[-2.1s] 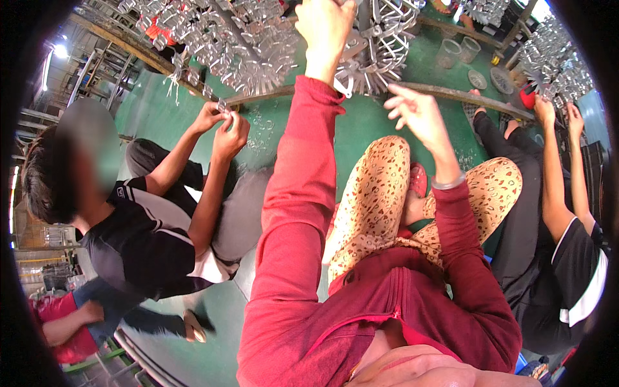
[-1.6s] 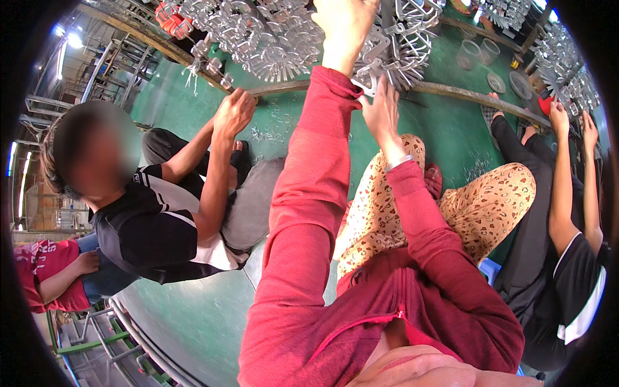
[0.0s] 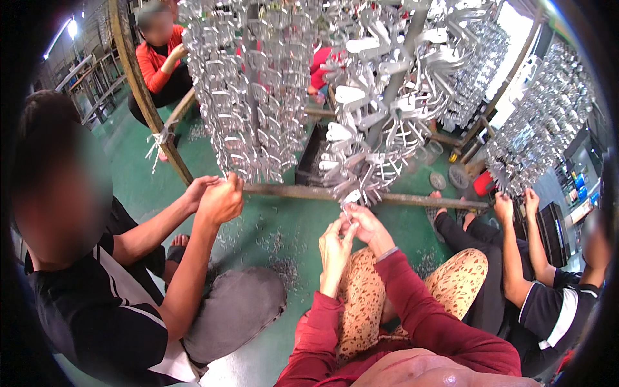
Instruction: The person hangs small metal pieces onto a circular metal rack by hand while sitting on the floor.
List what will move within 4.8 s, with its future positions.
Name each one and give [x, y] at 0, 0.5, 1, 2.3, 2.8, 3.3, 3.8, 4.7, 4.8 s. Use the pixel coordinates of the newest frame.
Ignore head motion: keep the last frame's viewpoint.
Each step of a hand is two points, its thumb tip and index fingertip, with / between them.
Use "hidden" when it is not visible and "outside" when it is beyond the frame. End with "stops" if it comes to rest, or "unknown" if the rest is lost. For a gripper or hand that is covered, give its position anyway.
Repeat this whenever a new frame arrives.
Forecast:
round hanging rack of bent silver metal pieces: [387, 97] [387, 97] [387, 97] [374, 161] [375, 166] [372, 164] [361, 164] [354, 175] [354, 184]
left hand: [353, 226]/[347, 218] [350, 217]/[353, 215] [352, 212]/[350, 205] [360, 197]/[361, 197] [363, 197]/[364, 198] [365, 196]/[365, 197] [353, 195]/[354, 196] [350, 210]/[350, 210] [353, 218]/[352, 218]
right hand: [345, 207]/[343, 208] [350, 205]/[349, 211] [370, 230]/[364, 226] [384, 195]/[386, 186] [377, 189]/[381, 183] [380, 186]/[383, 180] [370, 226]/[372, 213] [349, 206]/[353, 207] [354, 204]/[359, 204]

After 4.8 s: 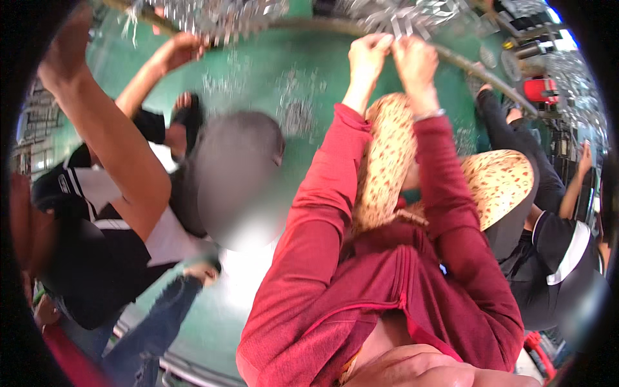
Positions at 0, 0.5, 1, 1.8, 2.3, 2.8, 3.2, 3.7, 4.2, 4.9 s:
round hanging rack of bent silver metal pieces: [401, 15] [430, 23] outside [431, 6] [432, 7] [423, 2] [425, 4] [430, 16] [427, 9] [408, 4]
small wire hook: hidden hidden hidden [409, 55] [425, 62] [413, 47] [403, 57] [404, 65] [415, 56] [423, 61]
left hand: [395, 55]/[393, 56] [314, 117]/[310, 115] [320, 104]/[320, 100] [405, 55]/[408, 56] [417, 53]/[418, 54] [408, 49]/[407, 48] [401, 59]/[398, 57] [394, 63]/[395, 57] [410, 60]/[411, 53] [416, 55]/[420, 54]
right hand: [398, 40]/[404, 42] [420, 40]/[426, 40] [417, 39]/[419, 37] [431, 50]/[432, 47] [435, 56]/[434, 51] [432, 53]/[431, 48] [430, 50]/[430, 46] [431, 55]/[431, 52] [434, 60]/[433, 55] [428, 58]/[427, 54]

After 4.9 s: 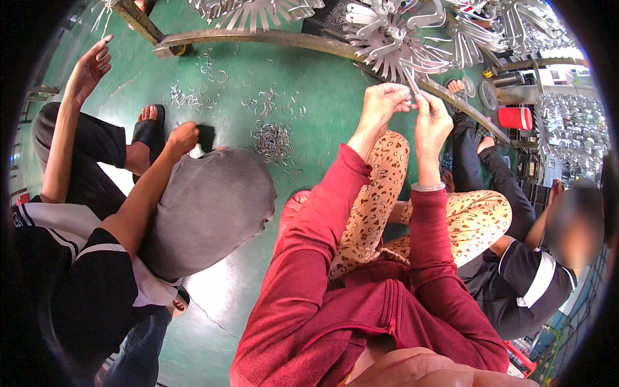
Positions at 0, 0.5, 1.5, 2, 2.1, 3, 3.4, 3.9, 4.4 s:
round hanging rack of bent silver metal pieces: [406, 37] [413, 37] [418, 33] [415, 22] [412, 21] [426, 36] [424, 34] [426, 33] [427, 30]
left hand: [406, 92]/[409, 91] [411, 94]/[415, 94] [396, 93]/[397, 95] [383, 65]/[384, 67] [383, 63]/[385, 67] [398, 70]/[399, 73] stops
right hand: [419, 97]/[418, 92] [423, 100]/[422, 95] [411, 92]/[412, 94] [403, 69]/[407, 72] [406, 70]/[410, 72] [418, 72]/[422, 74] [418, 75]/[421, 78] [417, 75]/[426, 75] [414, 74]/[419, 75]

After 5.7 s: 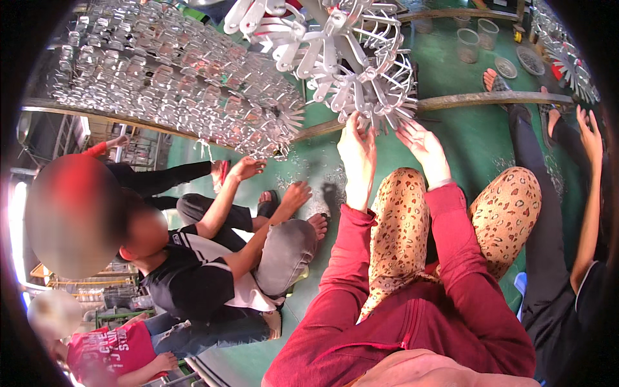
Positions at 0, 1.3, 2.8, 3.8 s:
round hanging rack of bent silver metal pieces: [353, 58] [365, 62] [360, 32] [319, 37]
left hand: [372, 129]/[357, 113] [373, 126]/[362, 106] [370, 102]/[367, 102] [298, 103]/[285, 88]
right hand: [414, 130]/[408, 118] [421, 126]/[418, 115] [421, 123]/[417, 114] [454, 58]/[452, 34]

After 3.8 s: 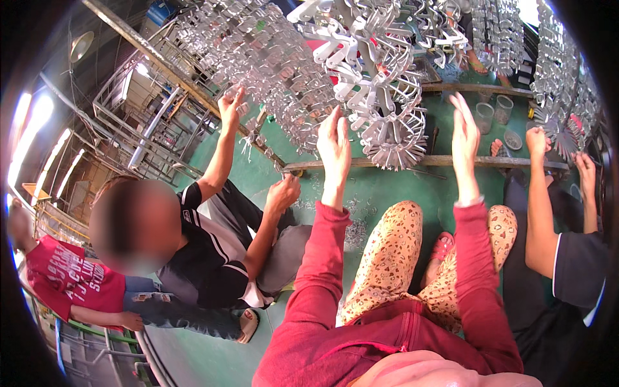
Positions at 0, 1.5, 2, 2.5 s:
round hanging rack of bent silver metal pieces: [372, 82] [425, 112] [412, 108] [390, 96]
left hand: [346, 123]/[340, 111] [433, 229]/[422, 216] [443, 219]/[427, 204] [417, 232]/[403, 219]
right hand: [458, 114]/[460, 97] [436, 88]/[446, 85] [427, 81]/[441, 81] [410, 104]/[420, 103]

